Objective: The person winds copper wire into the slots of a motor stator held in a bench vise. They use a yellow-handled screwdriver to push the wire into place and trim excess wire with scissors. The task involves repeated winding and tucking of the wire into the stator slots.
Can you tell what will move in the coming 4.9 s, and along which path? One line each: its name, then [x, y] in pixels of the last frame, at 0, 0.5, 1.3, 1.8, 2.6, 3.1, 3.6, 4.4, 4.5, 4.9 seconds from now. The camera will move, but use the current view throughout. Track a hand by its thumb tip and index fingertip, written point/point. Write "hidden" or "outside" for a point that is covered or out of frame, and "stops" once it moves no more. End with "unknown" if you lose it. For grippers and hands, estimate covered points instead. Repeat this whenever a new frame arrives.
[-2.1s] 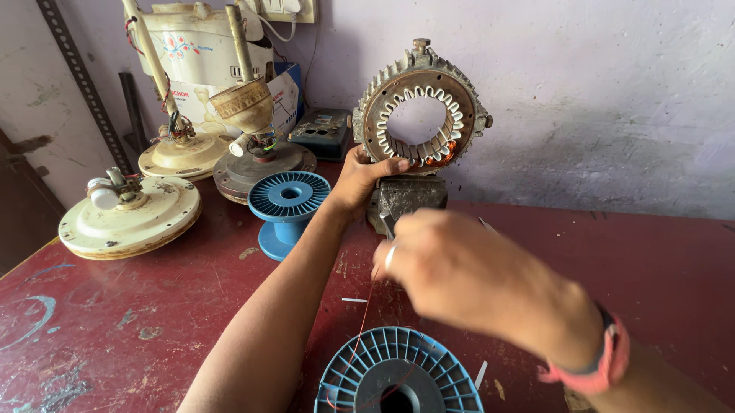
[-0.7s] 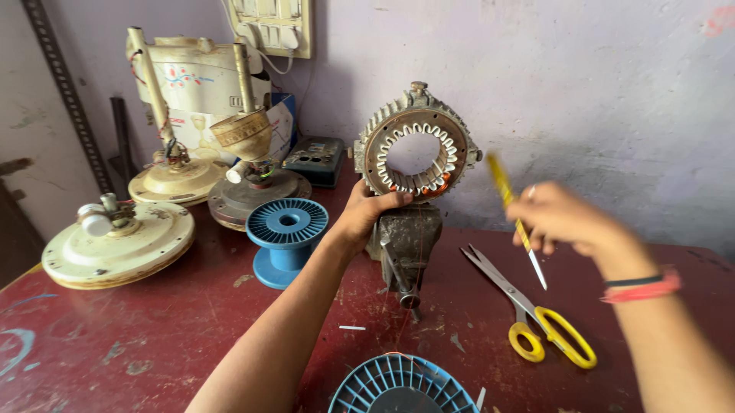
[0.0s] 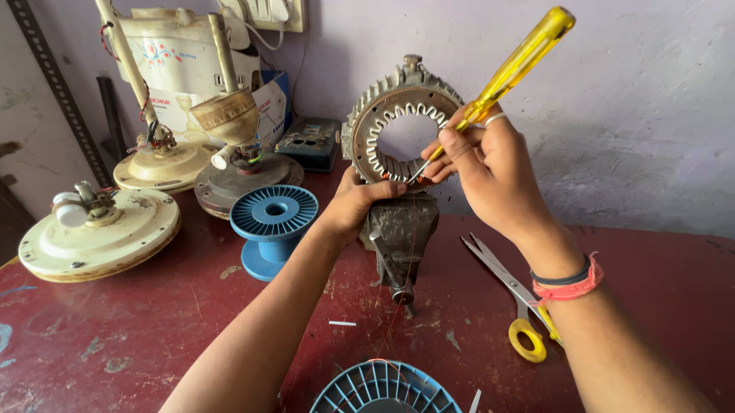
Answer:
yellow-handled screwdriver: [488, 99] [499, 109] [495, 236] [448, 261] [440, 265] [452, 255] [532, 160] [519, 191] [519, 194] [530, 185]
right hand: [448, 131]/[450, 126] [450, 140]/[450, 132] [438, 201]/[445, 192] [419, 203]/[419, 202] [405, 208]/[408, 196] [414, 201]/[418, 199] [449, 171]/[451, 171] [438, 188]/[437, 188] [442, 192]/[438, 189] [443, 179]/[443, 174]

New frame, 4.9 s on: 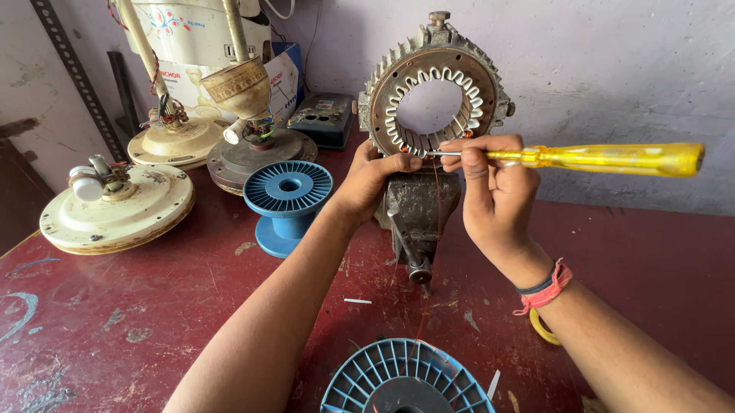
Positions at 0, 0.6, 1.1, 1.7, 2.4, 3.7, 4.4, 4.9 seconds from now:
yellow-handled screwdriver: [565, 157] [549, 189] [462, 242] [461, 234] [477, 237] [481, 238] [556, 141] [540, 100]
left hand: [411, 160]/[415, 145] [412, 162]/[416, 146] [410, 161]/[414, 146] [411, 166]/[404, 131] [410, 164]/[409, 143] [410, 166]/[407, 134] [409, 160]/[398, 134] [410, 165]/[409, 138]
right hand: [469, 151]/[467, 146] [461, 157]/[466, 157] [432, 179]/[438, 175] [428, 180]/[434, 172] [416, 168]/[424, 165] [422, 177]/[427, 173] [451, 156]/[445, 144] [449, 143]/[446, 144]

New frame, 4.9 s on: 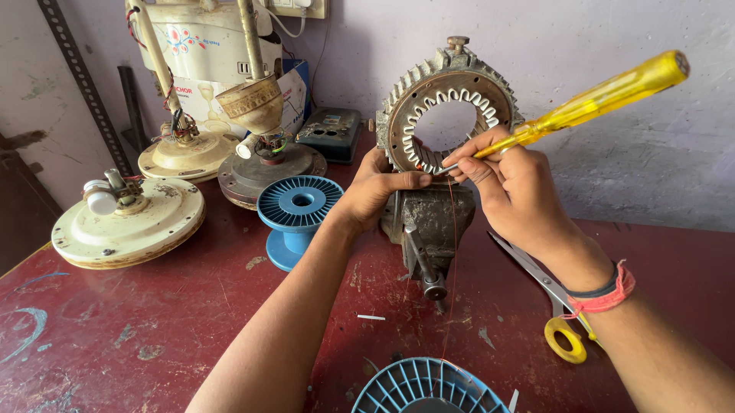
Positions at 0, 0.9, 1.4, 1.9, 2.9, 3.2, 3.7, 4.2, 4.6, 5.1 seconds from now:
yellow-handled screwdriver: [558, 118] [556, 144] [547, 181] [573, 219] [499, 263] [479, 261] [471, 254] [468, 244] [462, 238] [478, 231]
right hand: [466, 159]/[463, 160] [459, 166]/[459, 165] [458, 176]/[459, 174] [474, 183]/[479, 181] [458, 199]/[459, 194] [452, 205]/[449, 194] [443, 198]/[443, 189] [437, 186]/[439, 175] [434, 184]/[443, 179] [445, 181]/[451, 184]

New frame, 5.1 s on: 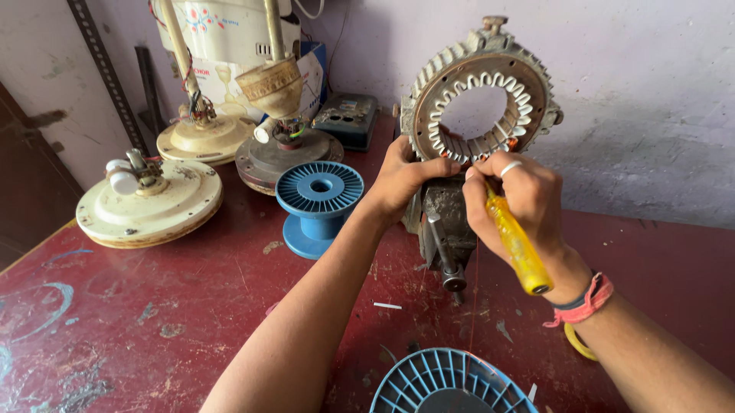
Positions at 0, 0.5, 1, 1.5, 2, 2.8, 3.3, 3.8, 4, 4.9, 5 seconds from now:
yellow-handled screwdriver: [506, 225] [517, 238] [573, 236] [554, 231] [532, 245] [481, 244] [488, 237] [483, 255] [481, 257] [470, 260] [473, 257]
right hand: [473, 172]/[479, 176] [482, 176]/[488, 188] [501, 176]/[502, 175] [489, 177]/[488, 176] [478, 186]/[477, 195] [459, 186]/[473, 186] [452, 187]/[467, 186] [459, 202]/[472, 195] [455, 201]/[469, 195] [448, 214]/[466, 215] [448, 206]/[468, 209]

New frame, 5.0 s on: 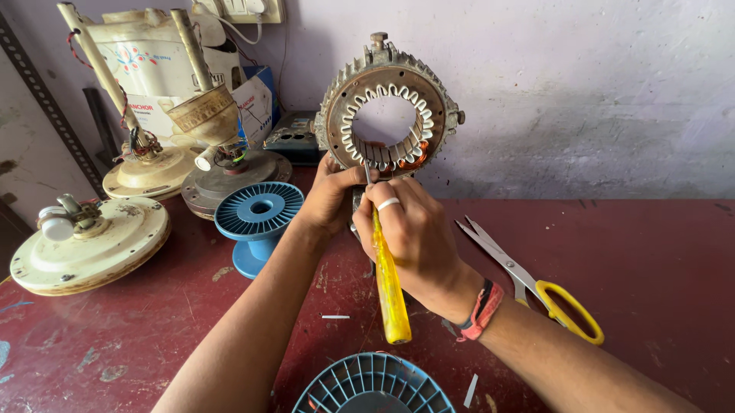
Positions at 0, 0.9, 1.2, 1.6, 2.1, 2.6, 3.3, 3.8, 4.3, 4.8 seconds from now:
yellow-handled screwdriver: [385, 257] [405, 245] [566, 186] [513, 195] [495, 188] [484, 192] [462, 217] [446, 230] [437, 239] [480, 224]
right hand: [359, 211]/[374, 213] [368, 189]/[379, 189] [514, 105]/[515, 111] [445, 139]/[445, 131] [420, 177]/[417, 170] [416, 177]/[411, 167] [408, 185]/[413, 179] [402, 191]/[404, 184] [395, 191]/[401, 189] [414, 184]/[419, 183]

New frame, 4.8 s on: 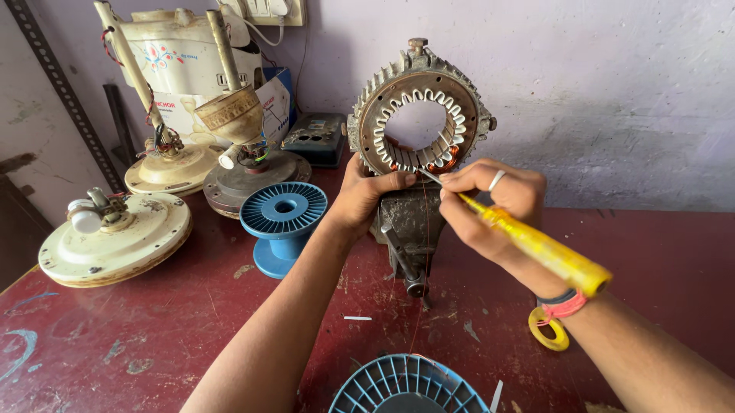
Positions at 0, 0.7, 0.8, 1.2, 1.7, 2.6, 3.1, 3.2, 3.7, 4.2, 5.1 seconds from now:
yellow-handled screwdriver: [514, 231] [531, 212] [529, 214] [517, 229] [489, 249] [437, 235] [457, 242] [470, 246] [491, 238] [531, 225] [534, 193]
right hand: [447, 189]/[452, 188] [453, 185]/[457, 189] [452, 185]/[457, 189] [448, 190]/[455, 190] [443, 201]/[447, 195] [404, 180]/[409, 177] [420, 186]/[423, 186] [426, 188]/[430, 188] [439, 189]/[446, 195] [452, 179]/[453, 182] [451, 175]/[450, 168]

